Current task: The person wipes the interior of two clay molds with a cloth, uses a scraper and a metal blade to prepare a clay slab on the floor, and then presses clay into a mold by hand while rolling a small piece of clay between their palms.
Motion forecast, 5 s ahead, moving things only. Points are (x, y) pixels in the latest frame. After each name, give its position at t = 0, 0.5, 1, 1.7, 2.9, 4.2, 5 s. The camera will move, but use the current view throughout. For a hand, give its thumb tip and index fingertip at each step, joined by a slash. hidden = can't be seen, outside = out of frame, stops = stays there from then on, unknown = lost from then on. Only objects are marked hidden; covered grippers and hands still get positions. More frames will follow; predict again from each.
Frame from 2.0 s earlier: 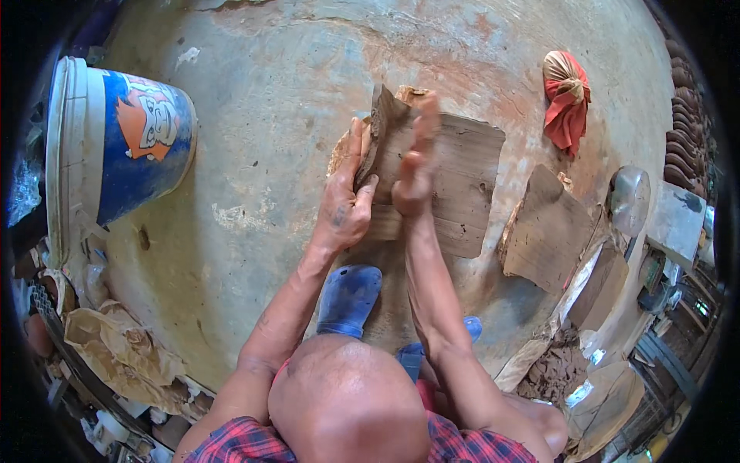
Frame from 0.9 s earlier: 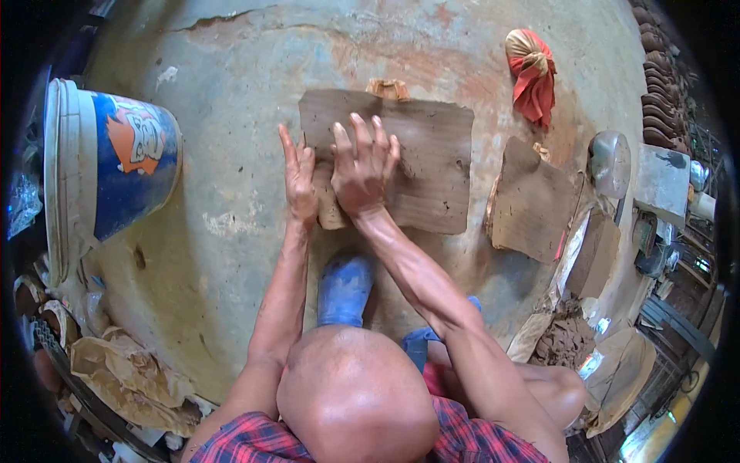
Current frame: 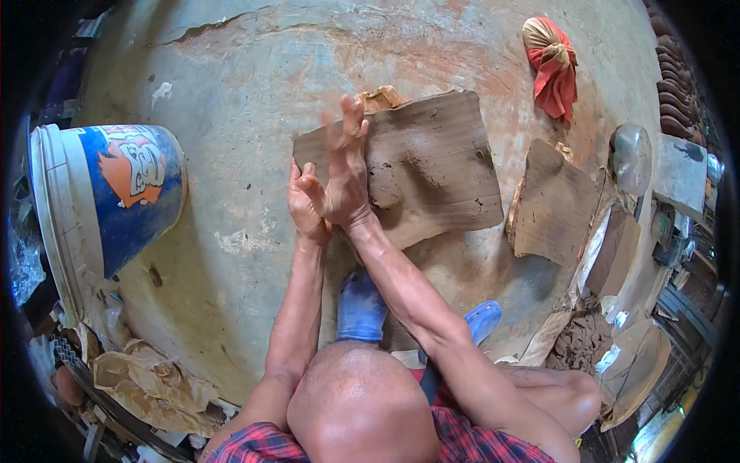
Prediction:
mold lined with a clay slab: (400, 169) (407, 166) (402, 172) (406, 176) (403, 180) (405, 192) (397, 178)
left hand: (294, 173)/(294, 156) (297, 175)/(306, 147) (275, 160)/(288, 123) (256, 132)/(286, 93) (452, 186)/(419, 125) (477, 170)/(485, 162) (298, 119)/(283, 89)
right hand: (292, 186)/(329, 106) (309, 143)/(380, 80) (307, 174)/(339, 97) (309, 219)/(305, 147) (487, 169)/(472, 165) (407, 164)/(406, 129) (389, 193)/(419, 127)

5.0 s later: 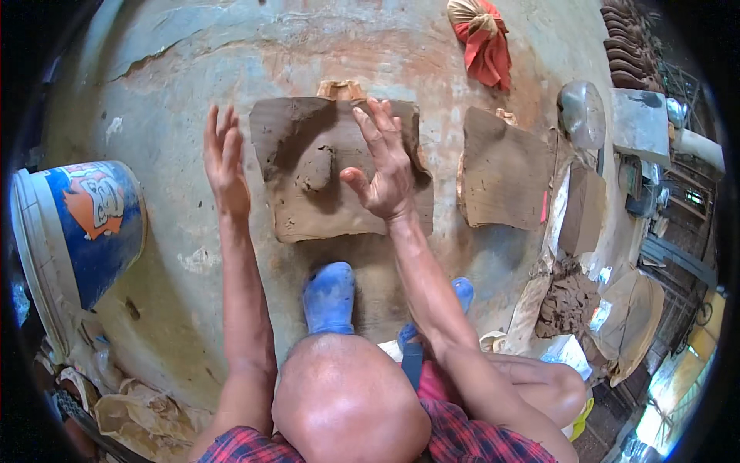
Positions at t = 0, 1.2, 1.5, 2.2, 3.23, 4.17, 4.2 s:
mold lined with a clay slab: (342, 169) (350, 164) (350, 157) (358, 158) (353, 175) stops
left hand: (243, 127)/(230, 103) (245, 163)/(259, 133) (245, 149)/(265, 122) (247, 140)/(268, 112) (269, 186)/(259, 157) (265, 191)/(268, 164) (262, 191)/(265, 164)
right hand: (336, 184)/(358, 118) (418, 106)/(382, 88) (400, 88)/(358, 99) (415, 101)/(381, 98) (358, 162)/(383, 131) (304, 175)/(313, 144) (303, 178)/(316, 144)

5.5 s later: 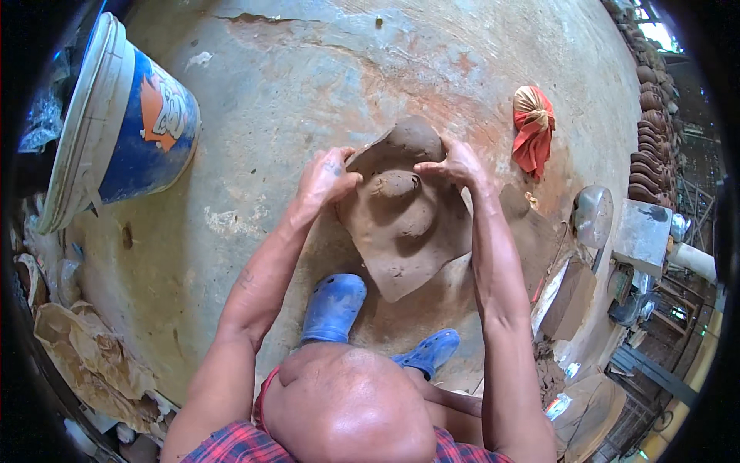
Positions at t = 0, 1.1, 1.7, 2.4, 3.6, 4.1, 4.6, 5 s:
left hand: (356, 177)/(354, 150) (380, 161)/(356, 149) (383, 158)/(357, 144) (392, 158)/(357, 144) (393, 158)/(361, 143) (375, 156)/(349, 143) (371, 159)/(348, 148) (367, 163)/(351, 153)
right hand: (418, 166)/(430, 131) (399, 163)/(457, 129) (393, 157)/(450, 119) (407, 158)/(456, 143) (430, 182)/(443, 166) (434, 187)/(450, 173) stops

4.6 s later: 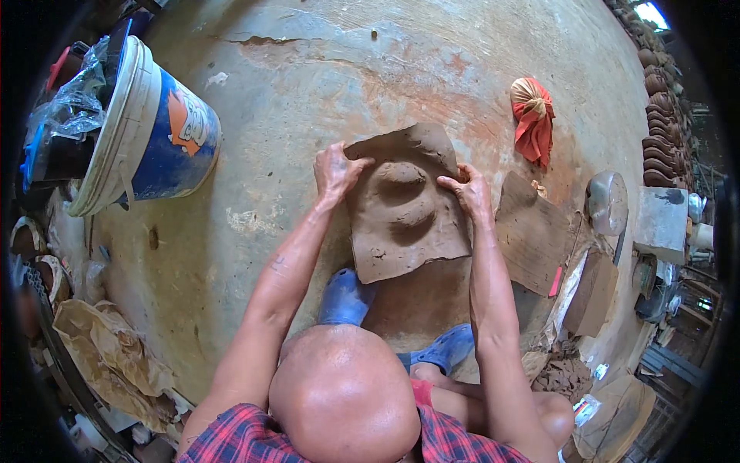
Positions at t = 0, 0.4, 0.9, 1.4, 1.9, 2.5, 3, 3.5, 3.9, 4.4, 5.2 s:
mold lined with a clay slab: (407, 203) (405, 202) (402, 203) (404, 202) (401, 202) stops
left hand: (374, 158)/(353, 151) (370, 163)/(356, 156) (360, 176)/(341, 169) (357, 224)/(343, 221) (365, 228)/(339, 223) (349, 201)/(335, 191) (351, 219)/(331, 209) (359, 235)/(336, 228) (362, 237)/(334, 229) stops
right hand: (439, 180)/(452, 168) (438, 182)/(449, 171) (437, 173)/(459, 156) (426, 164)/(486, 135) (413, 163)/(442, 119) (422, 167)/(437, 156) (421, 160)/(441, 136) (409, 160)/(463, 125) (418, 166)/(478, 142) (426, 171)/(480, 167) (440, 187)/(465, 201)

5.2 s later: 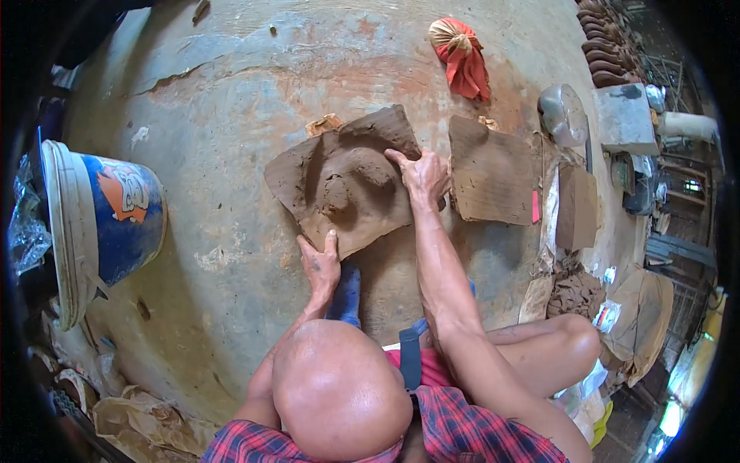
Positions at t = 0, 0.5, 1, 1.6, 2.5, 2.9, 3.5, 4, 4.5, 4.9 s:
red plastic scraper: (535, 207) (535, 207) (535, 207) (535, 207) (529, 203) (527, 202) (567, 204) (365, 162) (362, 164) (356, 191)
left hand: (332, 232)/(300, 233) (329, 230)/(295, 230) (330, 231)/(299, 231) (329, 232)/(295, 231) (295, 219)/(283, 215) (288, 198)/(280, 199) (320, 193)/(284, 151) unknown
right hand: (387, 153)/(418, 157) (397, 163)/(424, 163) (399, 181)/(423, 169) (398, 202)/(431, 173) (516, 167)/(525, 166) (524, 209)/(533, 197) (580, 207)/(576, 200) (377, 158)/(372, 147) (375, 161)/(367, 150) (366, 183)/(358, 172)

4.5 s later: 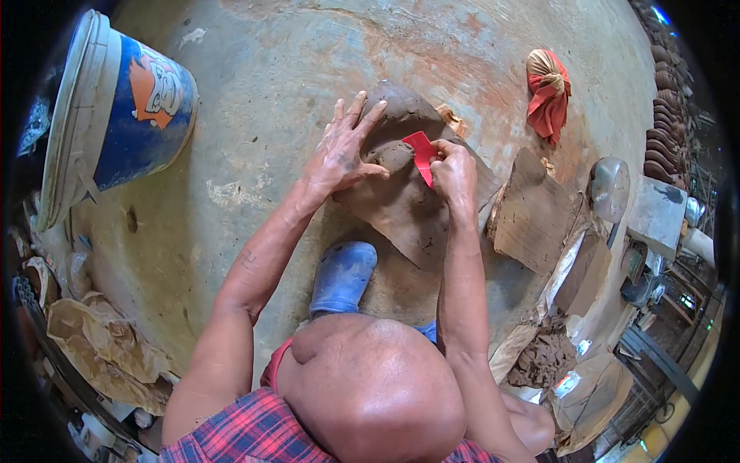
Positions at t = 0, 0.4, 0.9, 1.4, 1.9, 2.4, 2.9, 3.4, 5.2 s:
red plastic scraper: (422, 156) (406, 181) (459, 167) (448, 165) (444, 202) (500, 263) (501, 279) stops
small clay offcuts: hidden hidden (367, 149) (416, 201) (423, 193) (335, 139) (313, 172) (318, 182) (319, 208)
left hand: (384, 179)/(381, 104) (387, 180)/(388, 108) (381, 163)/(384, 145) (426, 212)/(410, 191) (427, 209)/(411, 185) (352, 158)/(339, 123) (334, 167)/(322, 169) (340, 176)/(328, 176) (338, 196)/(328, 192)
right hand: (435, 159)/(429, 144) (418, 177)/(413, 162) (464, 174)/(461, 166) (467, 174)/(457, 155) (455, 200)/(442, 185) (504, 260)/(501, 254) (410, 188)/(433, 152) (409, 194)/(428, 148) (445, 97)/(468, 71)

